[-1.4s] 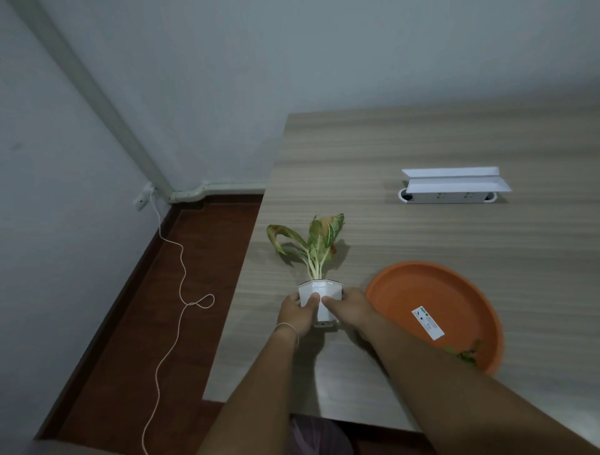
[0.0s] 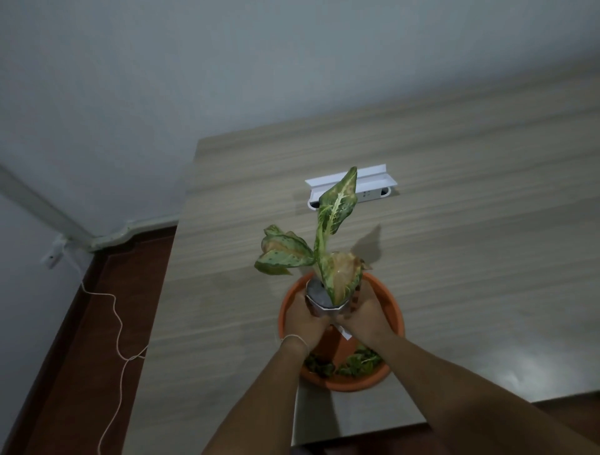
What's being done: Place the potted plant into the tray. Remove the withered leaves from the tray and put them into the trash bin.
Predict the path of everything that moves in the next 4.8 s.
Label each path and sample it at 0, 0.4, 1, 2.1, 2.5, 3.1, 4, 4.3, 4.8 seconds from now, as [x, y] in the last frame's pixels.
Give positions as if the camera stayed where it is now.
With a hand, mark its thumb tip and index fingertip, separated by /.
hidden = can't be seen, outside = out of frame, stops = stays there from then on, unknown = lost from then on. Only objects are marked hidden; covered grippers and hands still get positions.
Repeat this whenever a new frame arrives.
bunch of withered leaves: [361, 360] [361, 360] hidden hidden [337, 332] [334, 328] [252, 392] [239, 444] [268, 448]
left hand: [337, 307]/[322, 281] [337, 317]/[316, 290] [324, 351]/[321, 330] [329, 361]/[322, 360] [315, 347]/[320, 344] [321, 345]/[325, 344] outside outside outside
right hand: [333, 314]/[342, 288] [350, 325]/[357, 304] [340, 350]/[350, 325] [340, 353]/[340, 355] [345, 336]/[343, 341] [355, 333]/[349, 338] [232, 446]/[227, 444] outside outside

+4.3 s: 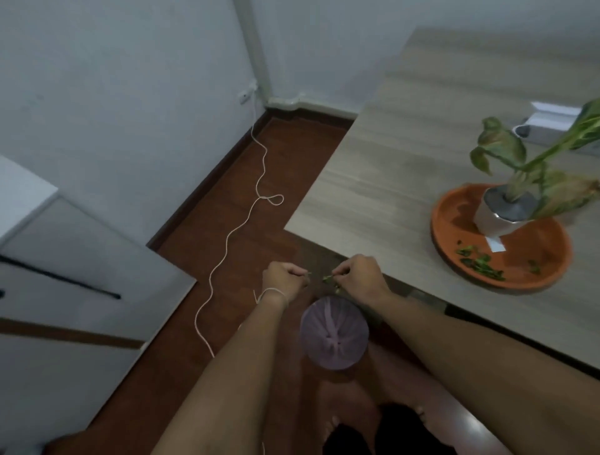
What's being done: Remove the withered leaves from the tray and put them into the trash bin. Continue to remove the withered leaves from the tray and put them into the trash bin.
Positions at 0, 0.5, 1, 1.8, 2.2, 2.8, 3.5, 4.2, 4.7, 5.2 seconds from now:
bunch of withered leaves: [331, 281] [341, 302] [338, 314] [332, 345] stops
clump of dark withered leaves: [482, 267] [482, 267] [482, 267] [482, 267] [482, 267] [482, 267] [477, 261] [474, 242] [477, 236] [452, 230]
small green leaf scraps: [534, 267] [534, 267] [534, 267] [534, 267] [534, 267] [509, 267] [481, 267] [496, 251] [526, 243] [502, 240]
left hand: [310, 281]/[308, 276] [312, 303]/[311, 297] [311, 298]/[313, 297] [311, 279]/[316, 276] [385, 228]/[384, 226] [484, 255]/[488, 238] [479, 266]/[477, 261] [480, 239]/[478, 239] [482, 235]/[480, 235] [456, 232]/[456, 234]
right hand: [338, 276]/[334, 276] [340, 294]/[339, 293] [332, 291]/[333, 295] [351, 286]/[351, 290] [415, 239]/[418, 247] [537, 259]/[533, 248] [489, 268]/[494, 253] [516, 244]/[508, 243] [552, 242]/[544, 243] [517, 239]/[511, 243]

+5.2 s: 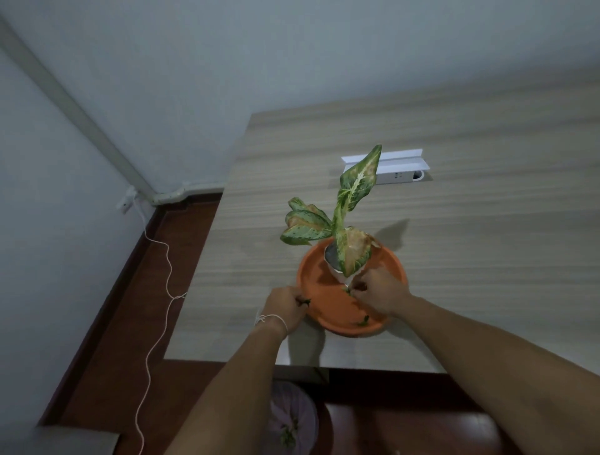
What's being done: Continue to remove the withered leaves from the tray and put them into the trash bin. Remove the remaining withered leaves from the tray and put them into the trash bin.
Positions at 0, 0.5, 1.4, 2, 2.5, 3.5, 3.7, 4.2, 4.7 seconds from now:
clump of dark withered leaves: [305, 301] [217, 357] [210, 414] hidden hidden hidden hidden hidden hidden
small green leaf scraps: [350, 290] [248, 342] [221, 406] hidden hidden hidden hidden hidden hidden
small withered leaf piece: [364, 321] [364, 321] [364, 321] [364, 321] hidden hidden hidden [367, 312] [327, 299]
thin dark leaf scraps: hidden [382, 301] [382, 301] [382, 301] [382, 301] hidden hidden [371, 295] [376, 276]
left hand: [304, 305]/[308, 305] [214, 364]/[216, 362] [206, 422]/[208, 421] [212, 404]/[215, 402] [254, 337]/[255, 337] [364, 318]/[367, 318] [366, 318]/[371, 321] [365, 314]/[369, 321] [334, 297]/[333, 302]
right hand: [352, 292]/[352, 294] [251, 344]/[251, 344] [220, 403]/[226, 406] [244, 378]/[246, 382] [310, 317]/[314, 321] [386, 297]/[360, 278] [383, 297]/[363, 283] [379, 297]/[372, 299] [381, 281]/[375, 279]

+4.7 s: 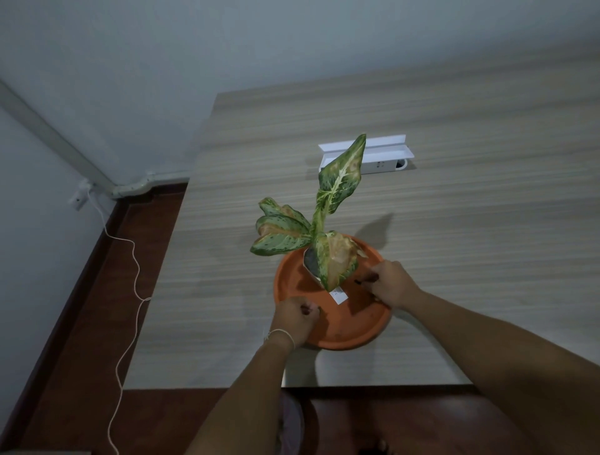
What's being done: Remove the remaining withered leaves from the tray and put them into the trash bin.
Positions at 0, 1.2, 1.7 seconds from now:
small withered leaf piece: [308, 310] outside outside
thin dark leaf scraps: [361, 281] [181, 439] [189, 448]
left hand: [316, 309]/[315, 315] outside outside
right hand: [367, 286]/[360, 284] [181, 442]/[183, 438] [191, 451]/[191, 447]

